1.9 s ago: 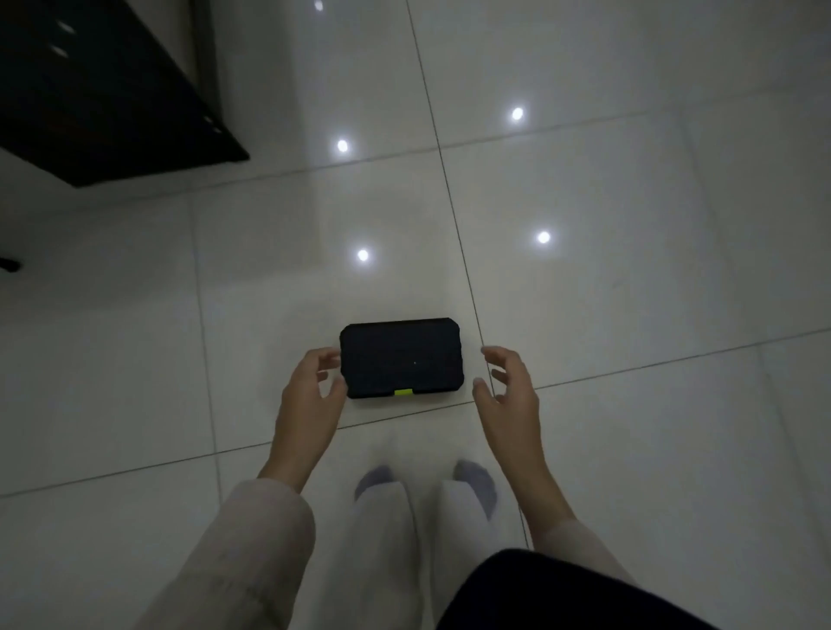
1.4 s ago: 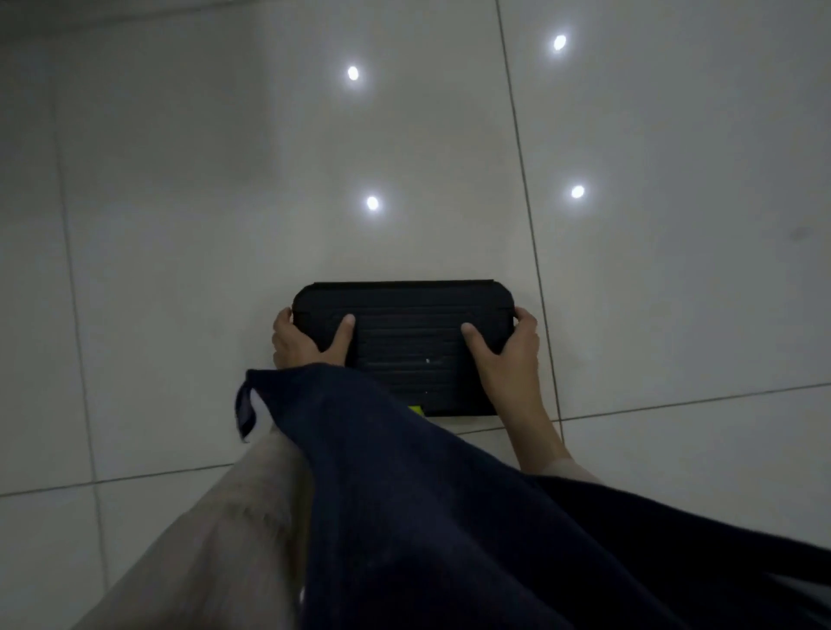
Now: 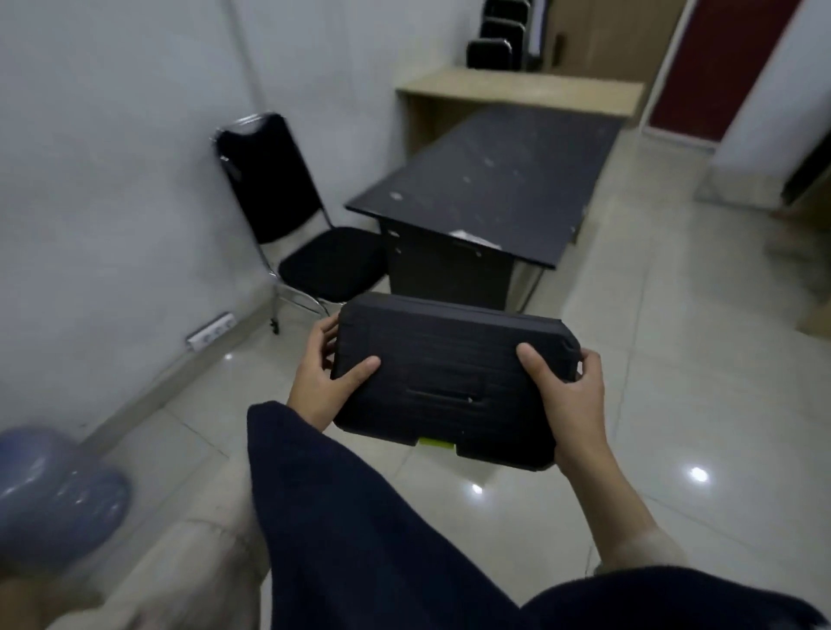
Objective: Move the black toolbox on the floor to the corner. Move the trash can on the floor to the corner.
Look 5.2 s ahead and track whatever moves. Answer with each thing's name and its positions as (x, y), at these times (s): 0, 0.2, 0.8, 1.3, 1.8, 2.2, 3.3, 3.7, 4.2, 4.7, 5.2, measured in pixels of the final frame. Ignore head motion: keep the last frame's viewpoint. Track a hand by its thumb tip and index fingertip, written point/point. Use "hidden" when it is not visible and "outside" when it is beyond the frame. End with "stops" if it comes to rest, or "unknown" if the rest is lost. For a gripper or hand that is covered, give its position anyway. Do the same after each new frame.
black toolbox with green latch: (454, 381) (341, 342) outside outside outside (45, 523) (122, 535) (125, 536) (125, 536) (125, 536) hidden
left hand: (386, 361)/(352, 315) (236, 355)/(198, 273) outside outside outside outside (72, 551)/(72, 561) (7, 495)/(5, 499) outside unknown
right hand: (524, 348)/(557, 340) (425, 294)/(469, 277) outside outside outside (73, 469)/(102, 468) (146, 491)/(152, 489) (74, 440)/(67, 440) outside outside unknown

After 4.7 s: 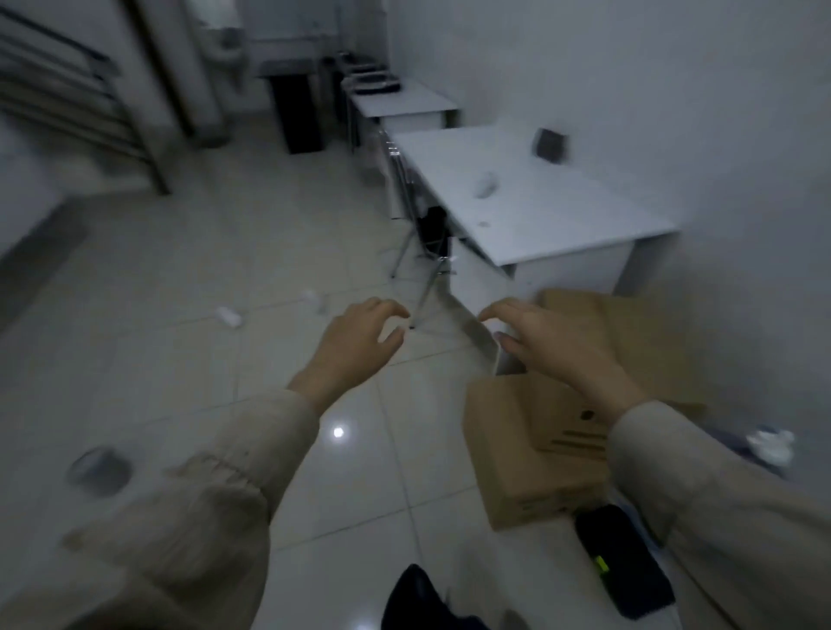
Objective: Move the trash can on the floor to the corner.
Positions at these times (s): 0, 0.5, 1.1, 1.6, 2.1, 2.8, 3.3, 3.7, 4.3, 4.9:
small gray trash can: (100, 472) (100, 472) (100, 472) (100, 472) (100, 472) (100, 472) (100, 472) (89, 454) outside outside
left hand: (382, 331)/(386, 317) outside outside outside outside outside (45, 463)/(41, 461) (69, 444)/(60, 444) outside outside
right hand: (481, 340)/(463, 324) (91, 446)/(70, 453) (50, 376)/(33, 386) (52, 362)/(38, 370) outside outside (82, 446)/(97, 438) (83, 437)/(100, 432) outside/(1, 264) outside

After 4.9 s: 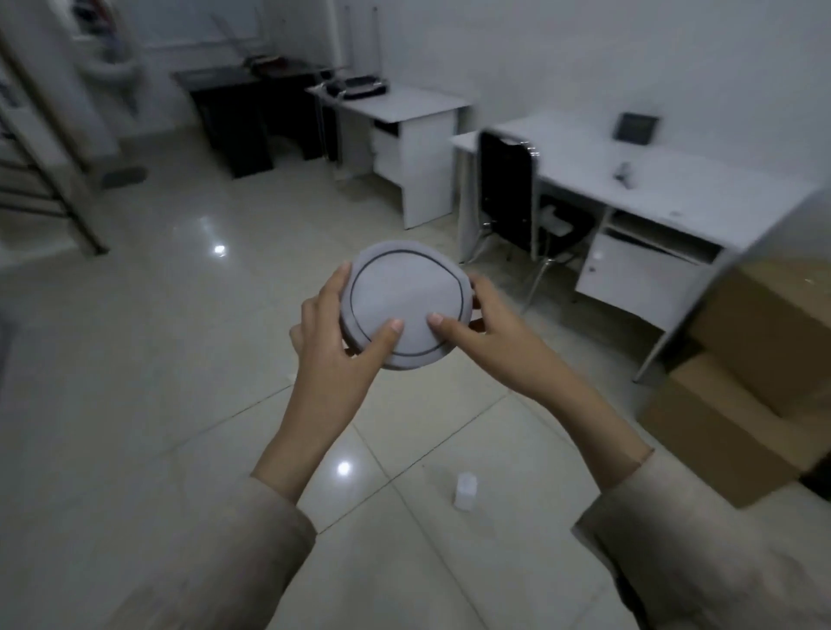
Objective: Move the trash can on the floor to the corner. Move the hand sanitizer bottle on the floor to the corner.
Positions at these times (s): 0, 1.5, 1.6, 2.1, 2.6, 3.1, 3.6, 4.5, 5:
small gray trash can: (405, 305) outside outside outside outside outside outside hidden hidden
left hand: (398, 318)/(345, 257) outside outside outside outside outside outside outside (765, 411)/(756, 399)
right hand: (429, 311)/(445, 272) outside outside outside outside outside outside outside (797, 340)/(793, 345)

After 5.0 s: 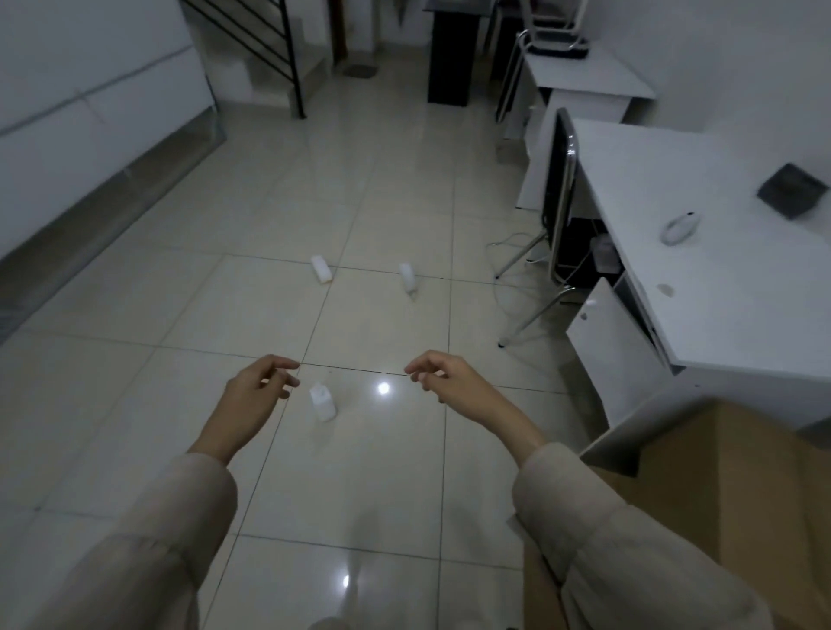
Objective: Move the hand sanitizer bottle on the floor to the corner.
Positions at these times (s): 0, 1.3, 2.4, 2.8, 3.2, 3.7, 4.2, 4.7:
white sanitizer pump bottle: (322, 403) (322, 403) (390, 251) (408, 193) (390, 183) (385, 238) (386, 261) (398, 235)
white sanitizer pump bottle: (408, 277) (408, 277) (408, 277) (408, 277) (408, 277) (408, 277) (408, 276) (426, 235)
left hand: (279, 371)/(299, 368) (294, 383)/(297, 377) (400, 257)/(388, 231) (429, 180)/(407, 165) (408, 161)/(389, 156) (399, 222)/(384, 218) (398, 248)/(385, 246) (412, 219)/(398, 216)
right hand: (421, 378)/(405, 376) (324, 392)/(311, 384) (399, 211)/(399, 215) (448, 164)/(444, 153) (438, 184)/(433, 178) (419, 254)/(418, 251) (407, 289)/(405, 283) (430, 241)/(433, 229)

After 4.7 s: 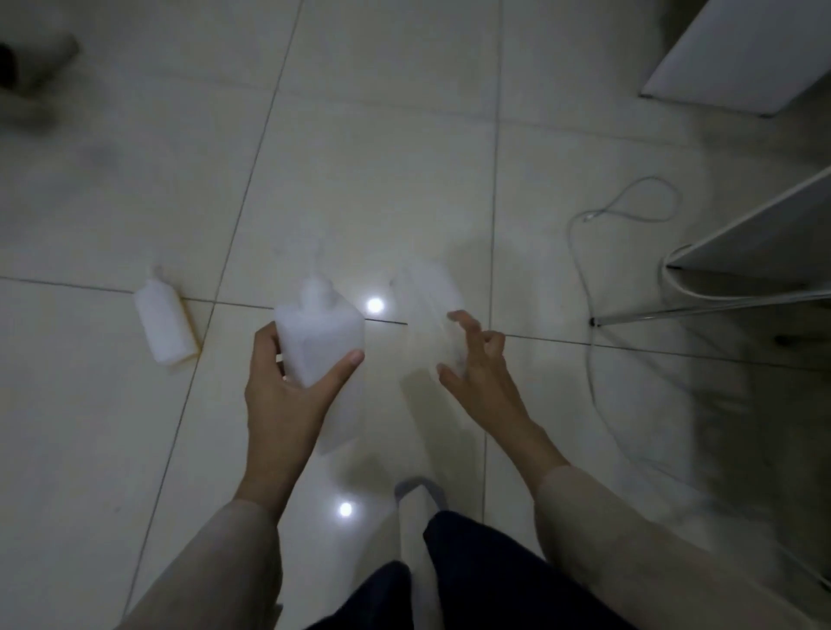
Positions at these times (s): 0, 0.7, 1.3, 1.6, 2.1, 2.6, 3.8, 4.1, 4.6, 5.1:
white sanitizer pump bottle: (322, 359) hidden hidden hidden hidden hidden hidden outside outside outside
white sanitizer pump bottle: (435, 316) hidden hidden hidden hidden hidden hidden outside outside outside

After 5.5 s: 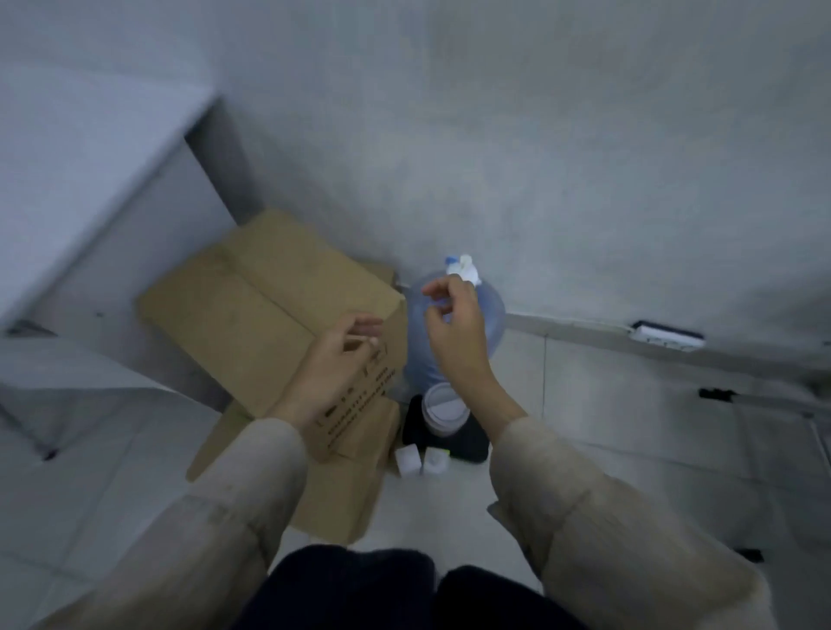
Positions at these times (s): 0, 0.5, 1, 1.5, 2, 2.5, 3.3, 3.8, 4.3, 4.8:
left hand: (375, 337)/(384, 322) outside unknown
right hand: (431, 309)/(422, 298) (45, 233)/outside unknown

